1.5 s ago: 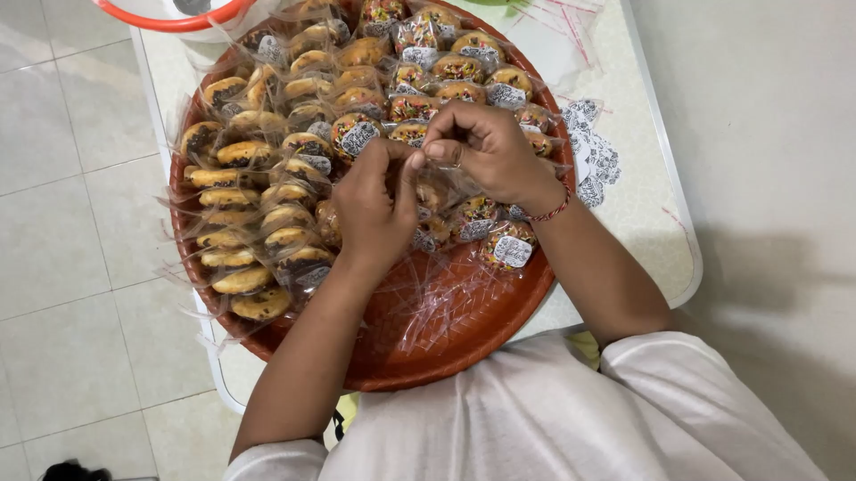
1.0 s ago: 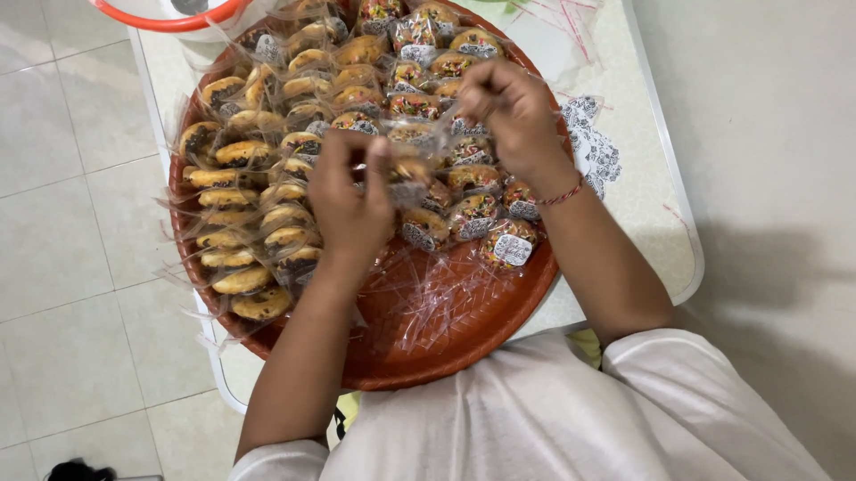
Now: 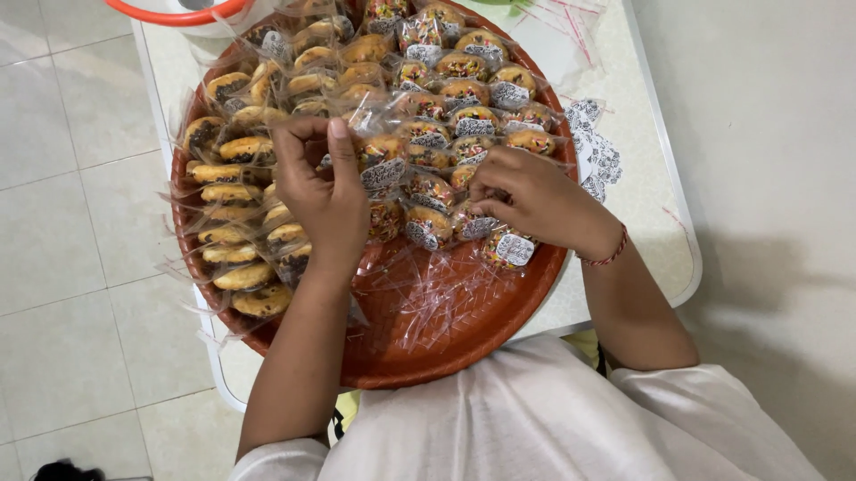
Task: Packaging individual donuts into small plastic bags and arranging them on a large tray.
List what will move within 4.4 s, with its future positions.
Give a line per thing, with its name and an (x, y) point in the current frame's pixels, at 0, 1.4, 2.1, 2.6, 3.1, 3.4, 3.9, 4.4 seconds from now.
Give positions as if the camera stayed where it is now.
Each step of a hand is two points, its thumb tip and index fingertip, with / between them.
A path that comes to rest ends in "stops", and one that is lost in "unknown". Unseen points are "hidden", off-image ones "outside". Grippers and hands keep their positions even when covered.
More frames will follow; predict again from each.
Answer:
bagged sprinkle donut with label: (381, 159) (432, 180) (453, 167) (450, 157) (457, 172) (452, 169) (454, 151) (456, 154)
left hand: (329, 123)/(331, 132) (400, 147)/(398, 148) (416, 146)/(410, 142) (409, 144)/(405, 150) (411, 147)/(406, 142) (404, 147)/(425, 133) (436, 165)/(418, 104) (441, 162)/(431, 113)
right hand: (476, 205)/(474, 199) (451, 168)/(454, 155) (489, 128)/(493, 131) (492, 126)/(494, 127) (498, 129)/(517, 123) (489, 132)/(470, 135) (470, 150)/(463, 114) (473, 151)/(465, 115)

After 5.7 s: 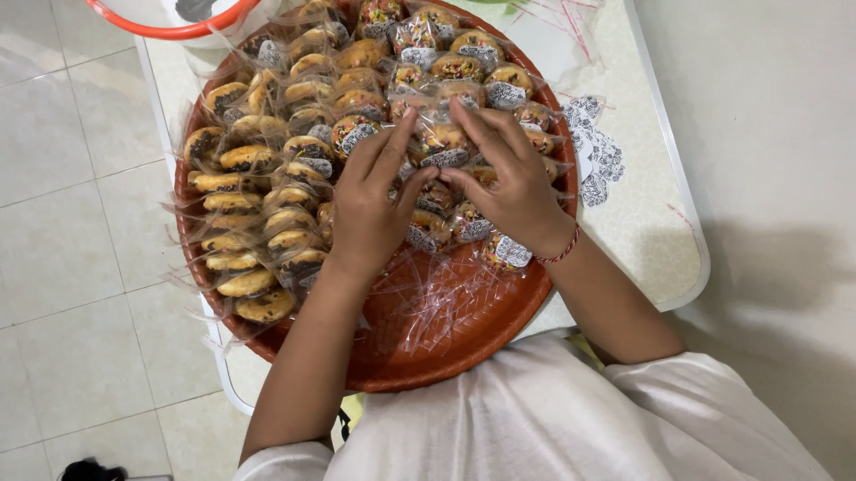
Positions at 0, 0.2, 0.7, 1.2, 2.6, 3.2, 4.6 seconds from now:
bagged sprinkle donut with label: (441, 143) (443, 143) (448, 167) (474, 119) (332, 110) stops
bagged sprinkle donut with label: (354, 134) (354, 134) (354, 134) (354, 134) (360, 158) (367, 156) (424, 164)
left hand: (432, 170)/(411, 115) (435, 165)/(418, 121) (439, 178)/(421, 163) (386, 233)/(353, 149) (372, 240)/(358, 173) (329, 122)/(328, 121) (386, 132)/(396, 143)
right hand: (445, 165)/(455, 102) (447, 162)/(456, 105) (442, 171)/(455, 146) (477, 139)/(495, 106) (392, 123)/(390, 119) (452, 148)/(440, 143) (444, 167)/(434, 131)

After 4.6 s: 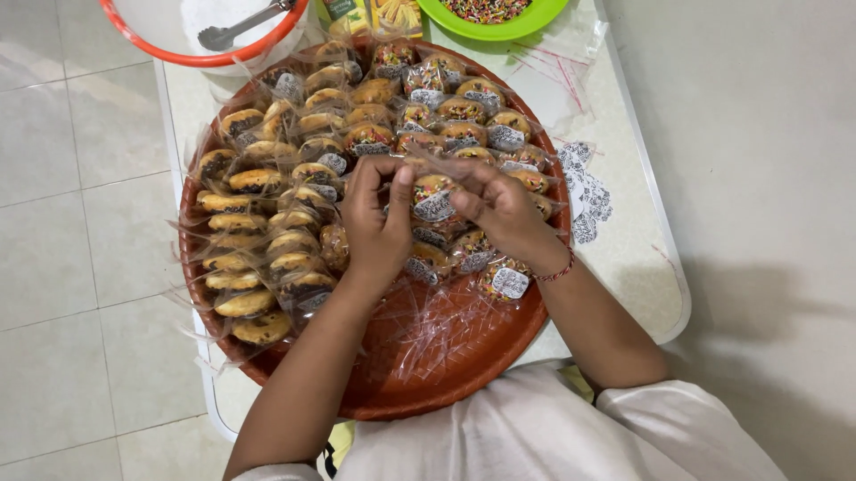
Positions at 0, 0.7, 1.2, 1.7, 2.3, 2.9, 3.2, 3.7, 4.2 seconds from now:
bagged sprinkle donut with label: (432, 196) (432, 220) (453, 235) (451, 244) (455, 240) (376, 199) (379, 197) (390, 193) (411, 201)
left hand: (403, 166)/(410, 176) (408, 179)/(421, 190) (450, 190)/(440, 184) (464, 204)/(448, 186) (456, 198)/(441, 206) (331, 162)/(336, 172) (333, 158)/(338, 169) (344, 159)/(351, 171) (370, 166)/(371, 177)
right hand: (452, 201)/(444, 167) (497, 165)/(443, 180) (454, 187)/(453, 181) (465, 213)/(466, 207) (470, 191)/(465, 200) (524, 152)/(516, 156) (489, 238)/(488, 242) (476, 232)/(465, 232) (476, 185)/(468, 175)

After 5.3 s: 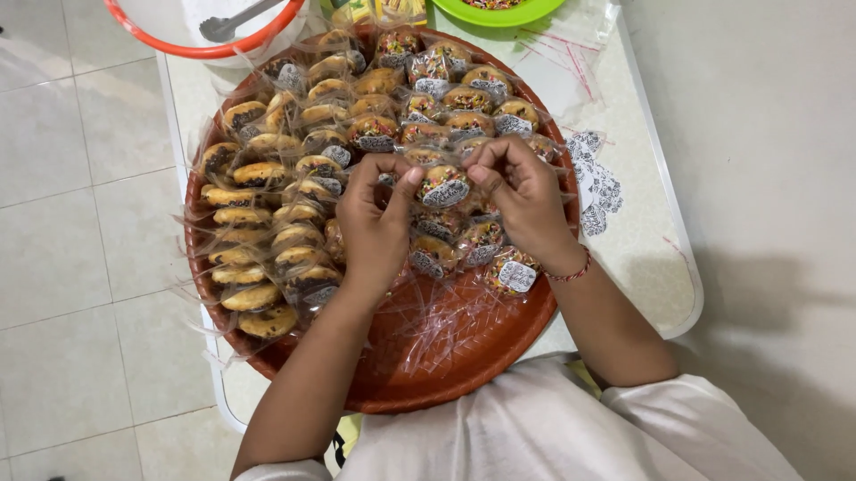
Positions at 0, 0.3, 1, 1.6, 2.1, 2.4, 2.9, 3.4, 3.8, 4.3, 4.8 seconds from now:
bagged sprinkle donut with label: (443, 187) (443, 184) (447, 188) (436, 193) (437, 196) (430, 195) (431, 174) (415, 135) (366, 137) (367, 144) (367, 153)
left hand: (411, 166)/(407, 173) (406, 168)/(406, 176) (425, 170)/(415, 173) (406, 174)/(402, 198) (405, 180)/(399, 202) (394, 177)/(394, 198) (369, 160)/(370, 163) (402, 247)/(384, 153) (362, 237)/(384, 176) (396, 255)/(382, 178) (372, 220)/(380, 178)
right hand: (472, 166)/(480, 171) (478, 164)/(488, 165) (476, 169)/(487, 166) (480, 177)/(472, 190) (475, 186)/(446, 174) (446, 214)/(438, 175) (453, 186)/(455, 164) (443, 149)/(436, 109) (391, 146)/(381, 114) (395, 158)/(390, 128) (395, 152)/(382, 148)

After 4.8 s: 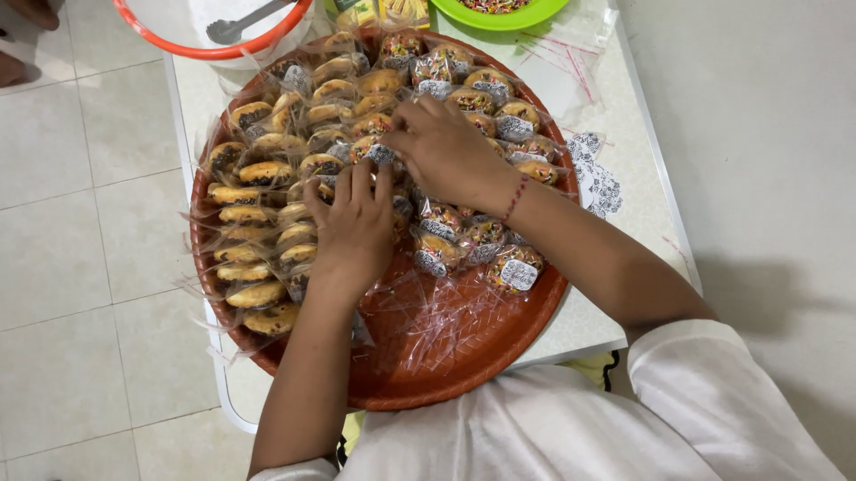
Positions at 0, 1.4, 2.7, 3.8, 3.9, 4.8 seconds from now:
bagged sprinkle donut with label: hidden (457, 175) (440, 191) (473, 234) (475, 231) (381, 182)
left hand: (377, 218)/(385, 176) (452, 168)/(451, 166) (407, 150)/(414, 152) (471, 195)/(465, 190) (468, 192)/(468, 187) (332, 147)/(344, 150)
right hand: (400, 151)/(387, 147) (451, 210)/(473, 126) (467, 212)/(471, 148) (477, 195)/(479, 187) (479, 190)/(480, 186) (545, 144)/(543, 142)

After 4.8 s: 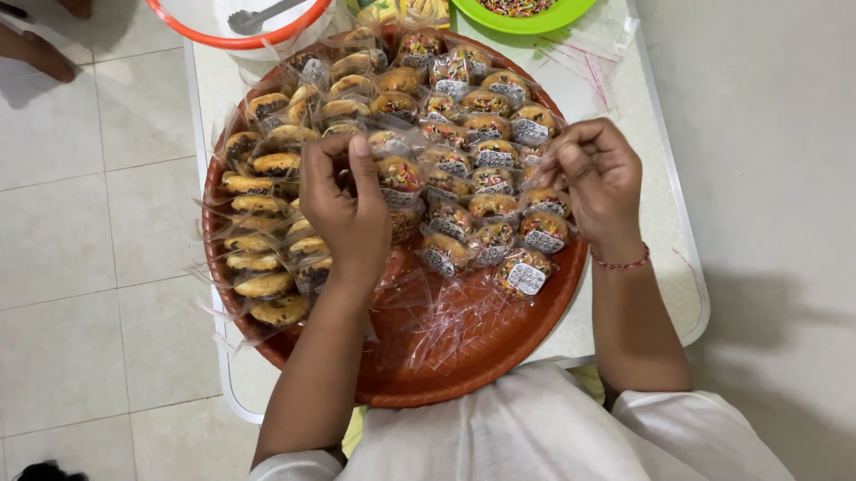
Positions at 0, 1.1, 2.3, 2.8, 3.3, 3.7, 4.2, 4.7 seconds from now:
bagged sprinkle donut with label: (397, 180) (421, 185) (463, 186) (467, 198) (464, 195) (490, 177) (482, 175) (481, 172)
left hand: (351, 143)/(362, 146) (381, 151)/(392, 152) (467, 187)/(452, 154) (465, 180)/(460, 176) (455, 163)/(418, 132) (471, 197)/(483, 157) (467, 203)/(472, 138) (459, 192)/(467, 143)
right hand: (561, 151)/(560, 148) (513, 220)/(498, 220) (496, 198)/(493, 183) (489, 205)/(482, 186) (463, 219)/(471, 162) (488, 201)/(500, 144) (483, 201)/(494, 142) (480, 192)/(487, 141)

